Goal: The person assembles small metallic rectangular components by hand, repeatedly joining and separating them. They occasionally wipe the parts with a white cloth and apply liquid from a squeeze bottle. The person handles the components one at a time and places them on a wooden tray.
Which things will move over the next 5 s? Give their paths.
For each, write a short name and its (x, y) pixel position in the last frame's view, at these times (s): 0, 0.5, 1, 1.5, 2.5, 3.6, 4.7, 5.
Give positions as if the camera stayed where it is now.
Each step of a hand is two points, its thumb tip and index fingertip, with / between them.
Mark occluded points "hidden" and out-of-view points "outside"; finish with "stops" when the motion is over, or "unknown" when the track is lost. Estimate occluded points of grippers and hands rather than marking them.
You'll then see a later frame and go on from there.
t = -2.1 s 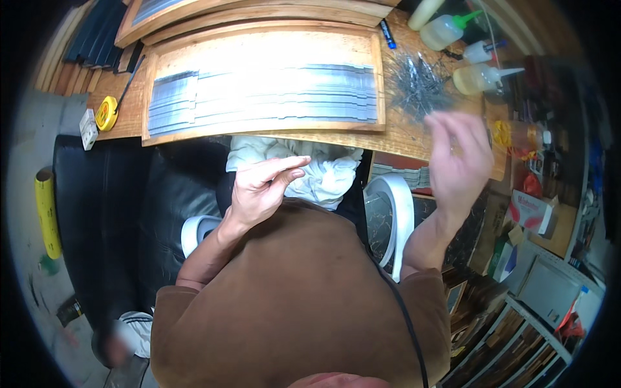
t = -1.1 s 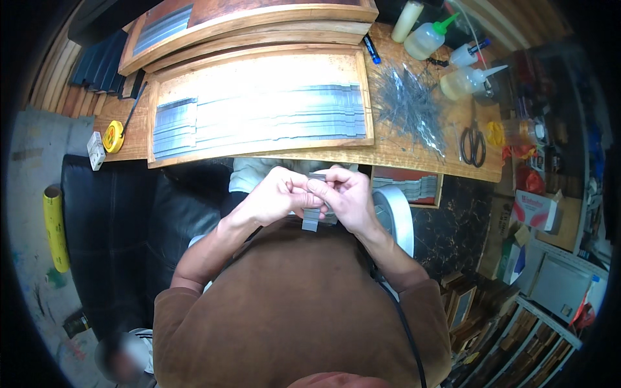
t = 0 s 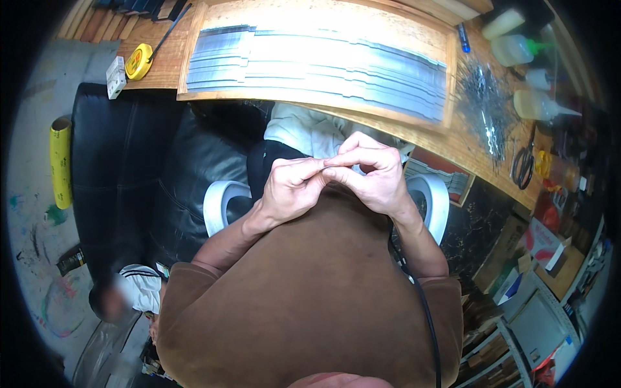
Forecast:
stack of thin metal strips: (324, 168) (329, 169) (328, 168) (328, 169) (329, 169) (329, 170) (383, 128) (350, 164)
left hand: (331, 171)/(337, 163) (331, 173)/(340, 165) (336, 174)/(341, 164) (335, 176)/(343, 164) (338, 177)/(342, 165) (342, 176)/(343, 166) (383, 139)/(391, 136) (354, 172)/(361, 165)
right hand: (328, 174)/(326, 161) (331, 174)/(330, 163) (334, 173)/(338, 162) (336, 172)/(342, 168) (339, 172)/(345, 169) (340, 169)/(346, 166) (389, 136)/(389, 124) (352, 168)/(352, 154)

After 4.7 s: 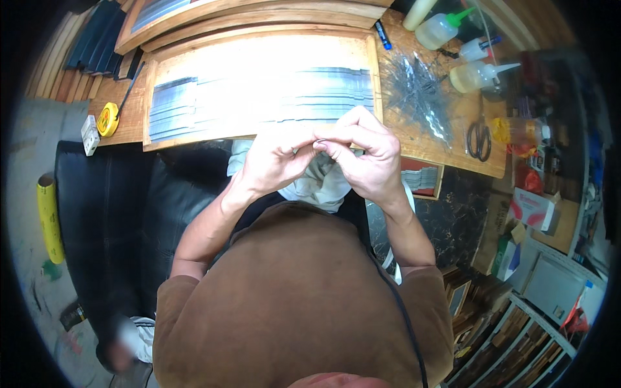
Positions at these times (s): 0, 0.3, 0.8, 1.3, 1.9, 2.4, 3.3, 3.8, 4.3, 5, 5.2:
stack of thin metal strips: (316, 142) (297, 181) (289, 191) (287, 192) (300, 177) (288, 182) (284, 189) (285, 189) stops
left hand: (321, 152)/(326, 147) (304, 188)/(309, 180) (297, 198)/(302, 189) (298, 199)/(297, 199) (308, 171)/(313, 172) (295, 187)/(298, 184) (293, 197)/(296, 190) (293, 196)/(294, 184) (294, 197)/(297, 183) (296, 196)/(299, 185) (296, 187)/(308, 176)
right hand: (322, 147)/(317, 137) (298, 184)/(295, 172) (295, 194)/(289, 185) (291, 196)/(289, 186) (304, 158)/(299, 163) (292, 183)/(291, 172) (287, 195)/(285, 185) (287, 194)/(288, 183) (288, 194)/(290, 184) (291, 191)/(288, 181) (296, 188)/(293, 178)

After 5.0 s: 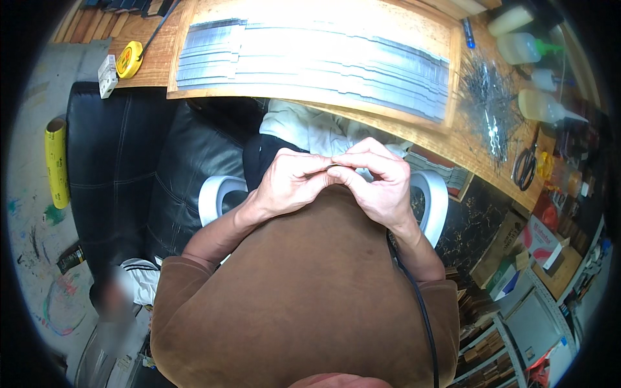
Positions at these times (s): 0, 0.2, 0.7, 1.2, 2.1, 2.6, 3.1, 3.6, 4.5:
stack of thin metal strips: (331, 166) (335, 170) (364, 124) (328, 164) (351, 162) (348, 166) (344, 177) (332, 173) (330, 175)
left hand: (337, 176)/(342, 165) (341, 169)/(358, 160) (361, 129)/(382, 117) (336, 168)/(340, 160) (359, 159)/(365, 161) (357, 165)/(360, 164) (355, 176)/(355, 179) (336, 179)/(336, 183) (339, 182)/(337, 182)
right hand: (335, 172)/(335, 160) (343, 171)/(344, 162) (372, 129)/(373, 118) (334, 170)/(329, 158) (359, 141)/(352, 142) (354, 147)/(351, 149) (344, 162)/(342, 156) (335, 179)/(338, 169) (330, 180)/(333, 171)

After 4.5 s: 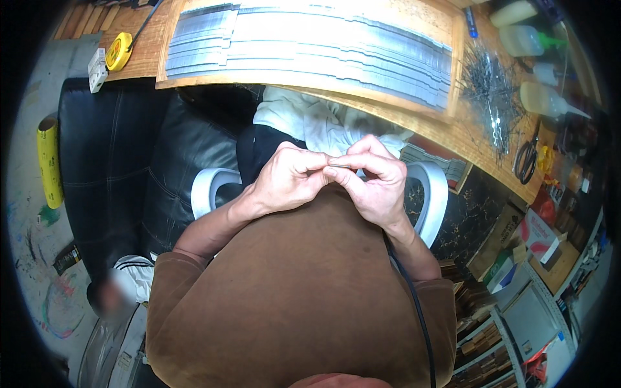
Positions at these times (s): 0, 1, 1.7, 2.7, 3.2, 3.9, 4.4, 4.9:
stack of thin metal strips: (328, 165) (331, 164) (328, 165) (328, 165) (328, 165) (336, 161) (336, 151) (358, 135)
left hand: (337, 173)/(335, 173) (334, 168)/(338, 161) (335, 169)/(340, 160) (335, 170)/(340, 160) (337, 170)/(341, 161) (345, 168)/(351, 156) (346, 158)/(352, 148) (369, 146)/(380, 134)
right hand: (328, 171)/(331, 161) (330, 170)/(329, 156) (334, 169)/(337, 160) (333, 169)/(340, 163) (335, 167)/(341, 163) (345, 163)/(351, 161) (355, 152)/(358, 150) (416, 145)/(421, 143)

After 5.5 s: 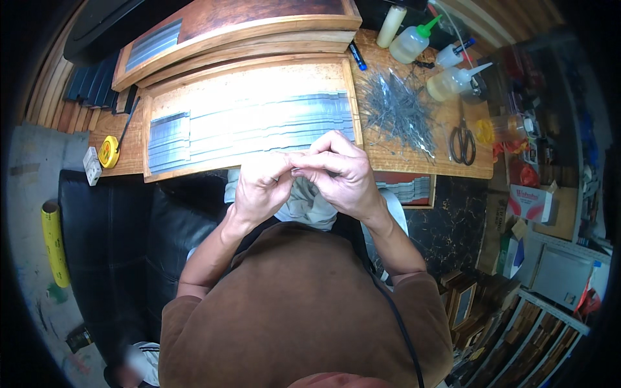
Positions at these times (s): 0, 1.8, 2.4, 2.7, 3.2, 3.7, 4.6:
stack of thin metal strips: (294, 170) (295, 183) (292, 172) (303, 162) (303, 162) (303, 161) (300, 197)
left hand: (297, 167)/(312, 156) (300, 177)/(309, 173) (307, 175)/(315, 166) (308, 167)/(310, 161) (310, 168)/(316, 160) (310, 168)/(314, 160) (304, 190)/(310, 193)
right hand: (299, 173)/(293, 158) (301, 184)/(295, 172) (300, 173)/(302, 162) (457, 267)/(392, 318) (421, 267)/(429, 250) (424, 333)/(399, 320) (298, 177)/(292, 181)

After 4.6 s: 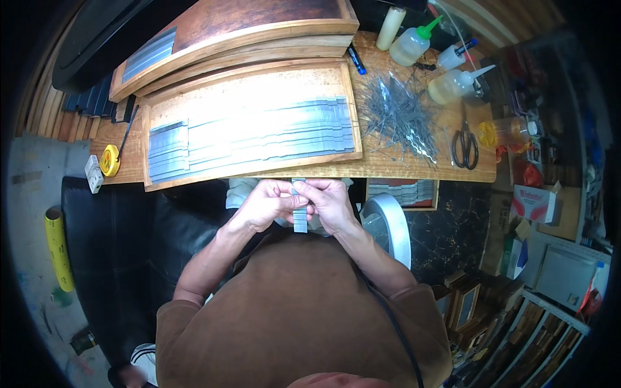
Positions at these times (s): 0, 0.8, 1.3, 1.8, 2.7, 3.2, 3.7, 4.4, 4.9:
stack of thin metal strips: (300, 205) (294, 192) (293, 175) (282, 212) stops
left hand: (305, 198)/(310, 201) (300, 185)/(310, 182) (301, 181)/(309, 174) (293, 214)/(291, 212) (286, 220)/(293, 214) (289, 222)/(286, 225) (288, 222)/(291, 219) (289, 223)/(294, 215) (288, 221)/(293, 213)
right hand: (298, 184)/(292, 188) (299, 192)/(295, 183) (295, 179)/(297, 169) (286, 213)/(283, 205) (282, 220)/(278, 211) (281, 222)/(280, 213) (282, 221)/(280, 212) stops

